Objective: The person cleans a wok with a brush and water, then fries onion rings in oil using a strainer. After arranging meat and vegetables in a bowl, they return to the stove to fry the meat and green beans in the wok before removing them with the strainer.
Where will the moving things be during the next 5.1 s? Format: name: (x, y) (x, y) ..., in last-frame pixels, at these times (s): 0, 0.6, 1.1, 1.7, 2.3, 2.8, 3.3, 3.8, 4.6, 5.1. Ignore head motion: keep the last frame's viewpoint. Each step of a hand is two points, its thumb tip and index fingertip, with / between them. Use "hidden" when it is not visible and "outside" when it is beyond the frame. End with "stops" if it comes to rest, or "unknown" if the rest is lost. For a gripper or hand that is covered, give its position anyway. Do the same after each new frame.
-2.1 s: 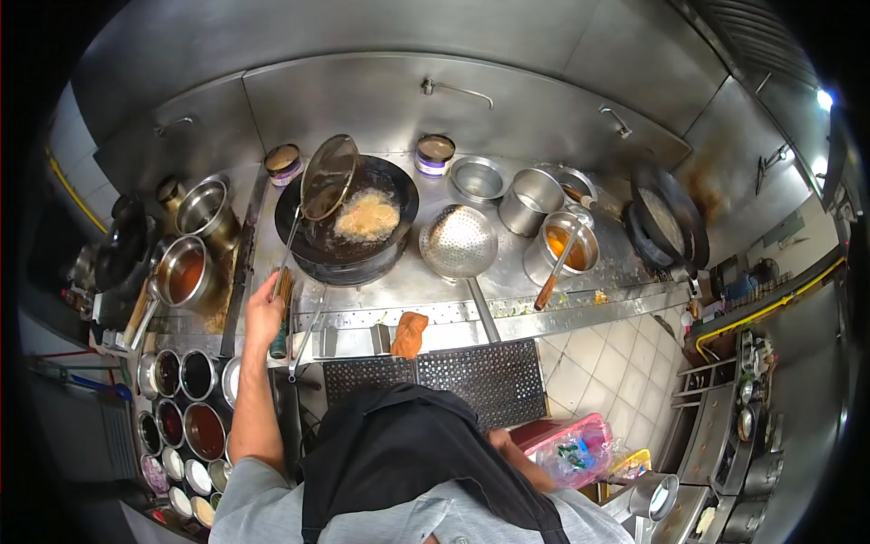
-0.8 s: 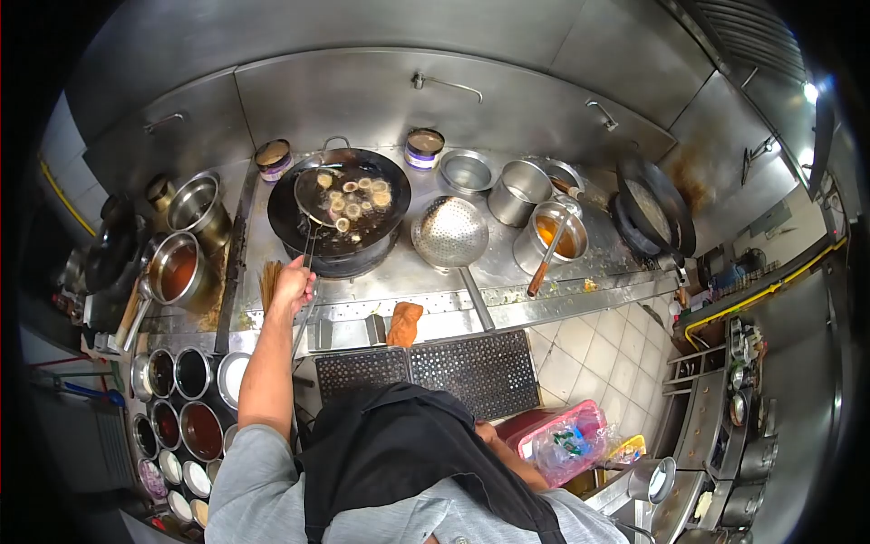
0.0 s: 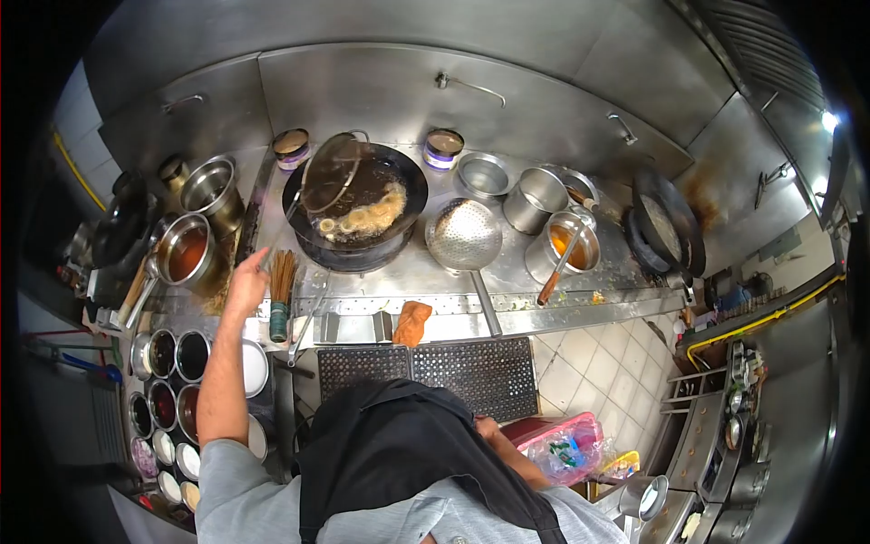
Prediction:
wire mesh strainer: (329, 174) (336, 217) (374, 202) (368, 186) (363, 188) (354, 182) (324, 196) (176, 242) hidden hidden
steel ladle with wooden handle: (565, 253) (565, 253) (569, 248) (544, 234) (400, 217) (400, 206) (353, 224) (339, 209) outside outside
onion rings: (366, 216) (364, 219) (380, 203) (366, 184) (364, 187) (358, 184) (346, 186) (321, 164) outside outside
left hand: (262, 274)/(266, 249) (272, 278)/(280, 262) (319, 280)/(319, 263) (329, 289)/(326, 272) (317, 310)/(313, 284) (306, 307)/(304, 281) (289, 301)/(292, 279) (191, 250)/(197, 244) (416, 523)/(409, 519) outside
right hand: (469, 420)/(466, 421) (538, 324)/(529, 326) (551, 269)/(546, 273) (522, 311)/(521, 302) (424, 292)/(433, 270) (426, 283)/(421, 265) (415, 281)/(386, 269) (421, 270)/(386, 264) (383, 478)/(386, 507) outside

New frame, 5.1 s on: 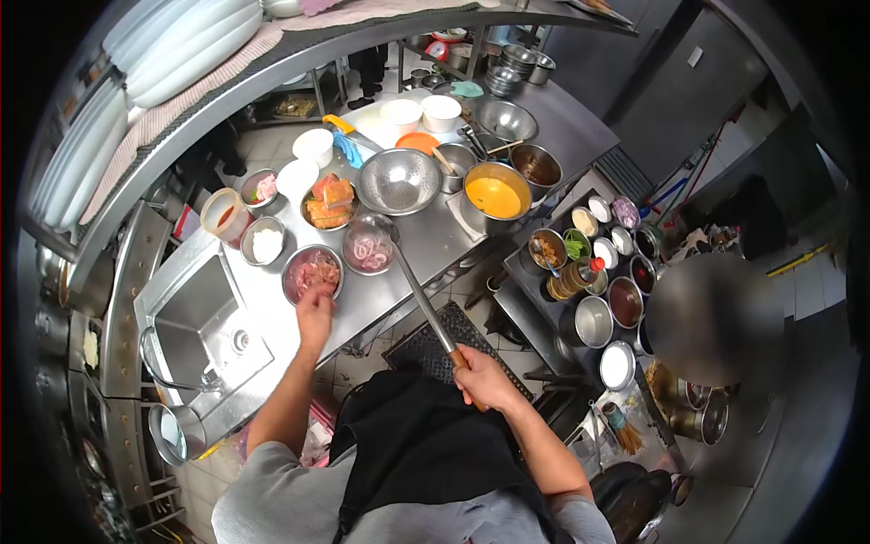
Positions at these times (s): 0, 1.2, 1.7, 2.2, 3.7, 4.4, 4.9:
steel ladle with wooden handle: (415, 290) (601, 513) outside hidden hidden outside outside
steel bowl with meat slab: (329, 204) (329, 204) (329, 204) (329, 204) (431, 275) (580, 419) (594, 468)
small fatty pork piece: hidden hidden hidden hidden (433, 294) (597, 451) (595, 477)
red cured ham piece: hidden hidden hidden (352, 185) (444, 250) (605, 418) (616, 475)
bunch of green beans: hidden hidden hidden hidden hidden (593, 391) (614, 448)
left hand: (324, 297)/(331, 290) (491, 323)/(497, 323) (532, 358)/(538, 361) (408, 241)/(413, 235) (393, 275)/(399, 277) (563, 445)/(596, 433) (590, 463)/(597, 461)
right hand: (458, 373)/(445, 352) outside/(540, 536) outside outside (469, 310)/(459, 309) (565, 448)/(560, 453) (570, 487)/(565, 490)

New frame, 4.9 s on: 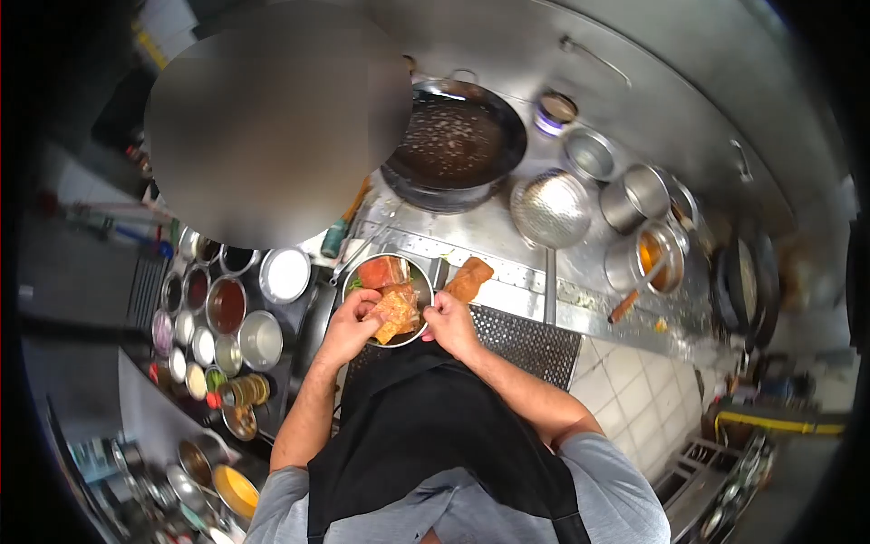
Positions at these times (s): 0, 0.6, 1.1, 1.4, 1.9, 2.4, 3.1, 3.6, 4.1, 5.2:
steel bowl with meat slab: (389, 299) (403, 286) (387, 285) (412, 285) (574, 308) (598, 309) (563, 307) (565, 310) (554, 305) (537, 320)
small fatty pork piece: (396, 314) (395, 293) (316, 267) (353, 275) (482, 257) (556, 216) stops
red cured ham piece: (382, 272) (410, 260) (395, 257) (419, 257) (577, 287) (592, 289) (551, 244) (550, 229) stops
bunch of green beans: (355, 283) (379, 260) (360, 256) (387, 256) (576, 273) (603, 277) (582, 286) (583, 291) (579, 285) (572, 294)
left hand: (384, 317)/(379, 297) (391, 308)/(387, 277) (295, 272)/(292, 250) (337, 279)/(331, 259) (497, 254)/(485, 244) (572, 237)/(568, 226) (594, 261)/(603, 236) (578, 235)/(578, 229) (573, 282)/(589, 264) (550, 290)/(571, 271)
right hand: (426, 308)/(432, 314) (431, 311)/(433, 319) (420, 308)/(419, 311) (447, 310)/(448, 315) (597, 339)/(594, 340) (624, 337)/(622, 342) (594, 329)/(596, 335) (592, 333)/(593, 339) (585, 325)/(589, 332) (572, 334)/(576, 337)

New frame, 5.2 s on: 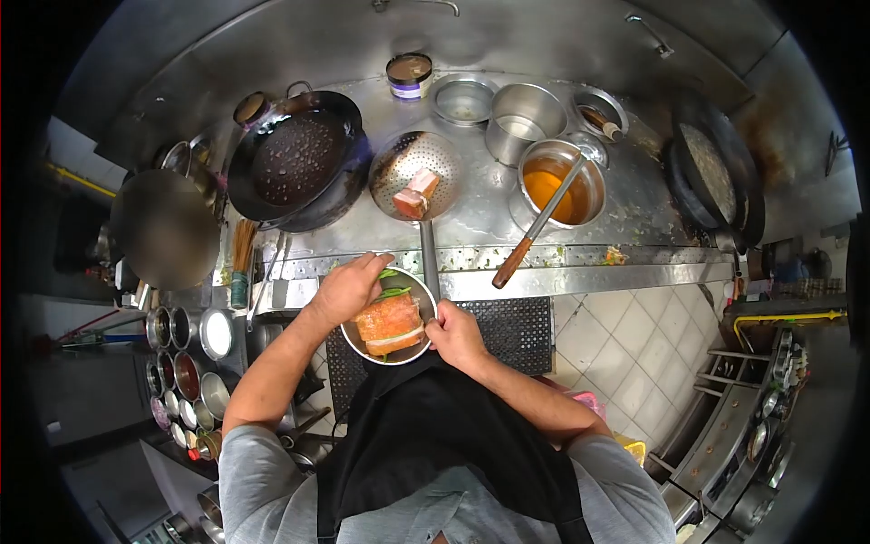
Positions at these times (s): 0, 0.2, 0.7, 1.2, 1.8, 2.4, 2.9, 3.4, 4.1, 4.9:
steel bowl with meat slab: (390, 317) (392, 316) (395, 306) (385, 315) (384, 326) (378, 301) (362, 282) (356, 288) (364, 286) (363, 286)
bunch of green beans: (390, 286) (365, 259) (392, 285) (390, 289) (319, 239) (262, 196) (267, 188) (272, 181) stops
left hand: (376, 287)/(388, 257) (370, 269)/(372, 249) (248, 178)/(237, 163) (370, 301)/(370, 289) (383, 307)/(387, 306) (258, 195)/(256, 188) (333, 331)/(318, 329) (280, 317)/(275, 318) (331, 321)/(340, 310) (343, 329)/(349, 317)
right hand: (429, 323)/(438, 324) (433, 324)/(439, 327) (438, 315)/(444, 323) (427, 324)/(439, 324) (424, 326)/(435, 329) (419, 311)/(426, 319) (400, 299)/(401, 307) (391, 300)/(393, 306) (400, 301)/(405, 310) (399, 302)/(402, 307)

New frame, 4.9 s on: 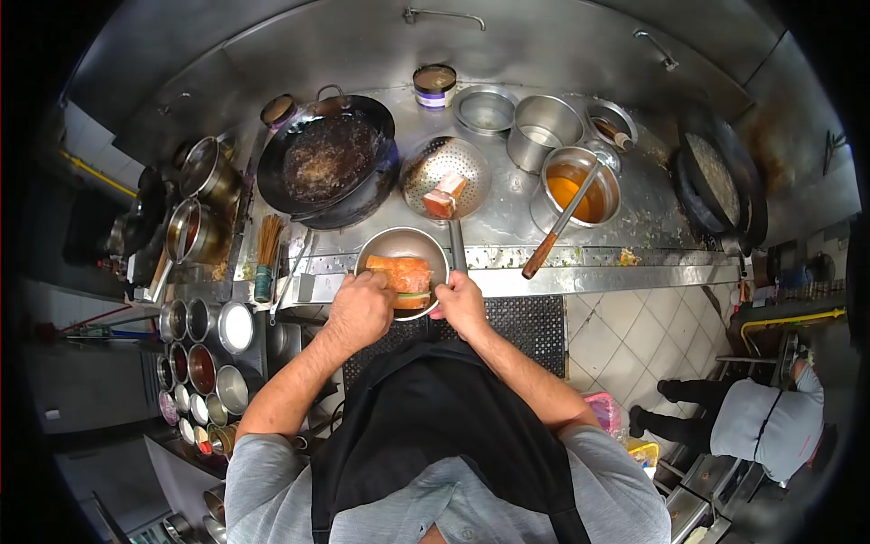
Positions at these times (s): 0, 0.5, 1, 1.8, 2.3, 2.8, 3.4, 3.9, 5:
steel bowl with meat slab: (402, 272) (403, 272) (415, 275) (451, 279) (421, 281) (502, 278) (520, 278) stops
small fatty pork piece: (453, 185) (453, 185) (453, 185) (453, 185) (453, 185) (453, 185) (453, 185) (453, 185) (465, 219)
large perforated steel skimmer: (446, 180) (446, 180) (446, 180) (446, 180) (446, 180) (446, 180) (446, 180) (446, 181) (457, 219)
left hand: (385, 309)/(392, 299) (385, 303)/(388, 291) (284, 179)/(281, 173) (367, 312)/(369, 307) (393, 305)/(393, 314) (374, 337)/(373, 346) (376, 341)/(375, 346) (392, 334)/(390, 335) (470, 224)/(463, 205)
right hand: (438, 287)/(440, 292) (440, 285)/(443, 290) (454, 292)/(452, 293) (482, 299)/(480, 303) (456, 297)/(454, 300) (519, 306)/(517, 303) (529, 312)/(523, 317) (453, 277)/(453, 281) (469, 327)/(471, 334)

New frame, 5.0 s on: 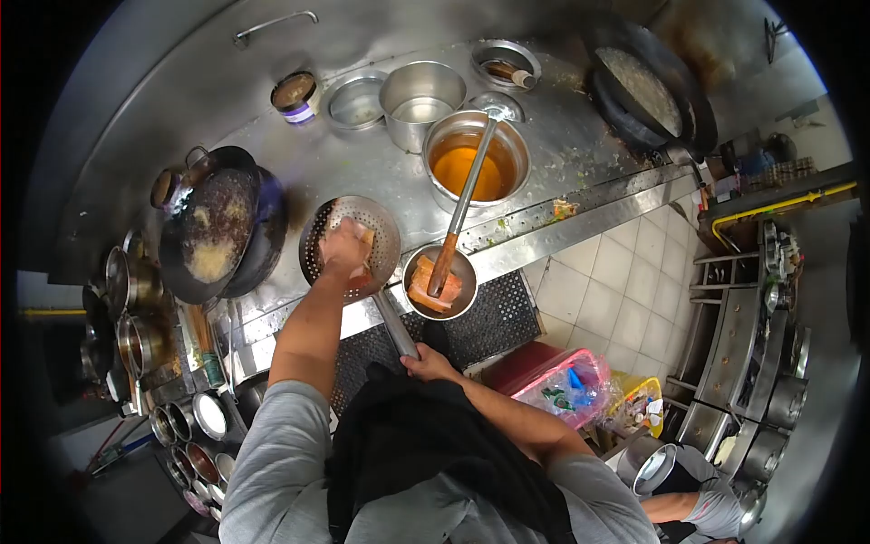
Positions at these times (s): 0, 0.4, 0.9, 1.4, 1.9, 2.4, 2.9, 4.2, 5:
wire mesh strainer: (117, 282) (117, 282) (117, 282) (117, 282) (117, 282) (117, 282) (117, 282) (189, 247) (184, 229)
red cured ham piece: (359, 279) (359, 279) (350, 266) (370, 272) (362, 266) (354, 260) stops
bunch of green beans: (212, 254) (212, 254) (212, 254) (212, 254) (212, 254) (212, 254) (212, 254) (212, 254) (177, 246)
large perforated steel skimmer: (351, 245) (350, 248) (347, 250) (347, 250) (345, 251) (332, 254) (315, 271) stops
left hand: (365, 246)/(352, 226) (359, 241)/(352, 231) (391, 284)/(388, 272) (358, 273)/(354, 267) (372, 273)/(371, 270) (349, 360)/(346, 348) (142, 411)/(141, 407) (174, 347)/(175, 331) (171, 355)/(169, 338)
right hand: (399, 357)/(407, 359) (403, 355)/(410, 356) (406, 353)/(410, 357) (408, 353)/(416, 356) (408, 352)/(415, 355) (407, 347)/(407, 352) (444, 357)/(444, 367) (434, 411)/(440, 413) (479, 361)/(476, 364)

